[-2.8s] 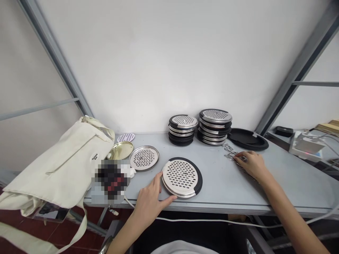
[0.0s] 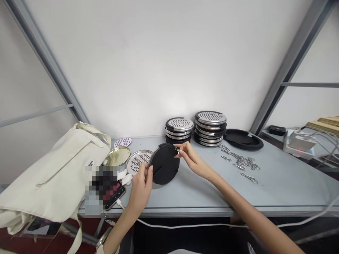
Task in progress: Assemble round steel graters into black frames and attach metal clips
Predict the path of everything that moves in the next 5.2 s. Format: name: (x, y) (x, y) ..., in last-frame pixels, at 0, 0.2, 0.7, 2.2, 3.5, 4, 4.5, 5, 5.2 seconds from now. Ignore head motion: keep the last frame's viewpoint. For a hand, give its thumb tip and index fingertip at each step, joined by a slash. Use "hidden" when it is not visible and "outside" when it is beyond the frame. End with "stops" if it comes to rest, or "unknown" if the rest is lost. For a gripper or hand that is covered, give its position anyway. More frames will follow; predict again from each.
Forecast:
round steel grater in black frame: (164, 164) (167, 169) (179, 179) (174, 172) stops
small metal clip: (177, 151) (180, 156) (183, 163) (171, 164) (186, 162) (185, 166) (185, 170) (185, 174) (186, 173)
left hand: (151, 168)/(150, 174) (153, 168)/(150, 177) (167, 180)/(164, 192) (168, 186)/(164, 194) (165, 183)/(160, 171) (168, 188)/(164, 192) (168, 189)/(164, 193) (179, 201)/(178, 181) (183, 202)/(185, 163)
right hand: (180, 150)/(181, 153) (183, 155)/(183, 158) (184, 162)/(185, 164) (176, 163)/(175, 165) (186, 162)/(185, 165) (173, 155)/(172, 157) (193, 178)/(184, 171) (191, 180)/(183, 174) (193, 178)/(185, 174)

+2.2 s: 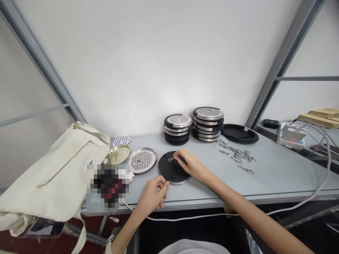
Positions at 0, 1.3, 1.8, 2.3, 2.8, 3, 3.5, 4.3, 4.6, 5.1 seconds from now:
round steel grater in black frame: (175, 167) (175, 167) (174, 170) (174, 169) (174, 169) (175, 169) (172, 167) (176, 174) (175, 175) (174, 178)
small metal clip: (171, 159) (186, 158) (185, 161) (185, 165) (185, 169) (187, 168) (190, 166) (192, 165) (190, 166) (188, 166)
left hand: (170, 181)/(165, 190) (167, 179)/(161, 167) (169, 183)/(166, 187) (169, 184)/(166, 188) (181, 195)/(179, 176) (184, 195)/(185, 158) (191, 178)/(176, 153) (189, 171)/(188, 169) (186, 170)/(188, 171) (187, 171)/(185, 170)
right hand: (177, 159)/(175, 160) (186, 158)/(185, 160) (173, 152)/(172, 153) (193, 172)/(184, 166) (192, 174)/(183, 169) (193, 173)/(185, 169) (193, 170)/(191, 171) (192, 163)/(195, 169) (191, 165)/(196, 172) (188, 165)/(194, 174)

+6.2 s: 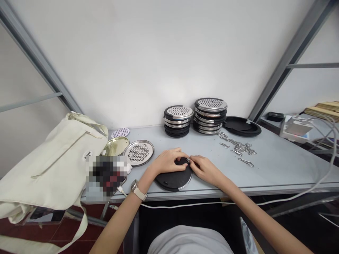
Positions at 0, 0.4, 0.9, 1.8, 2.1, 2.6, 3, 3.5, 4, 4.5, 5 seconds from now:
left hand: (186, 165)/(190, 159) (186, 165)/(191, 158) (187, 166)/(191, 160) (186, 165)/(191, 159) (186, 166)/(190, 160) (186, 166)/(190, 160) (186, 166)/(190, 159) (186, 165)/(191, 159) (186, 165)/(190, 156) (127, 164)/(122, 160) (128, 165)/(123, 162)
right hand: (189, 161)/(188, 167) (190, 162)/(188, 166) (190, 161)/(188, 167) (190, 162)/(190, 169) (189, 161)/(189, 169) (189, 163)/(189, 169) (190, 162)/(190, 169) (190, 162)/(193, 171) (190, 162)/(192, 171) (190, 162)/(196, 170) (190, 162)/(196, 170)

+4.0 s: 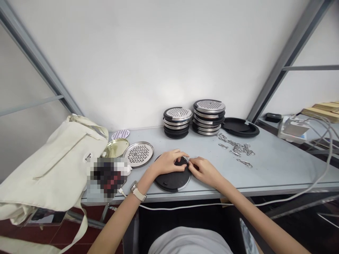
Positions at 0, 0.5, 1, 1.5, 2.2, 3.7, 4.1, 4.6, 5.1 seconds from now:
crumpled white tissue: (128, 169) (126, 170) (124, 167) (113, 150) hidden (114, 133) stops
left hand: (185, 167)/(189, 158) (126, 166)/(122, 162) (128, 167)/(123, 164) (114, 150)/(111, 149) (115, 134)/(112, 131) (187, 165)/(188, 160) (186, 166)/(191, 161) (185, 163)/(190, 159) (185, 162)/(191, 158)
right hand: (189, 164)/(192, 172) (189, 164)/(195, 171) (189, 164)/(195, 171) (189, 164)/(193, 172) (188, 163)/(193, 172) (189, 163)/(194, 173) (189, 163)/(193, 172) (189, 162)/(188, 165) (189, 161)/(187, 165)

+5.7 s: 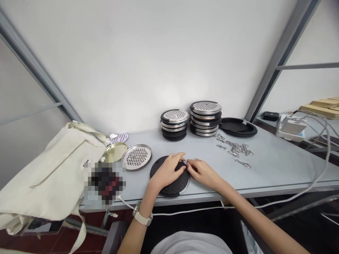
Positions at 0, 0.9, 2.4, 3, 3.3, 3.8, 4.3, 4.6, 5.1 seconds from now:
round steel grater in black frame: (170, 175) (171, 176) (170, 177) (171, 177) (170, 183) (170, 179) stops
left hand: (185, 167)/(189, 157) (183, 166)/(188, 160) (176, 166)/(179, 161) (178, 167)/(182, 164) (179, 172)/(183, 169) (180, 171)/(181, 168) (180, 171)/(182, 169) (180, 171)/(185, 163) (180, 170)/(186, 162)

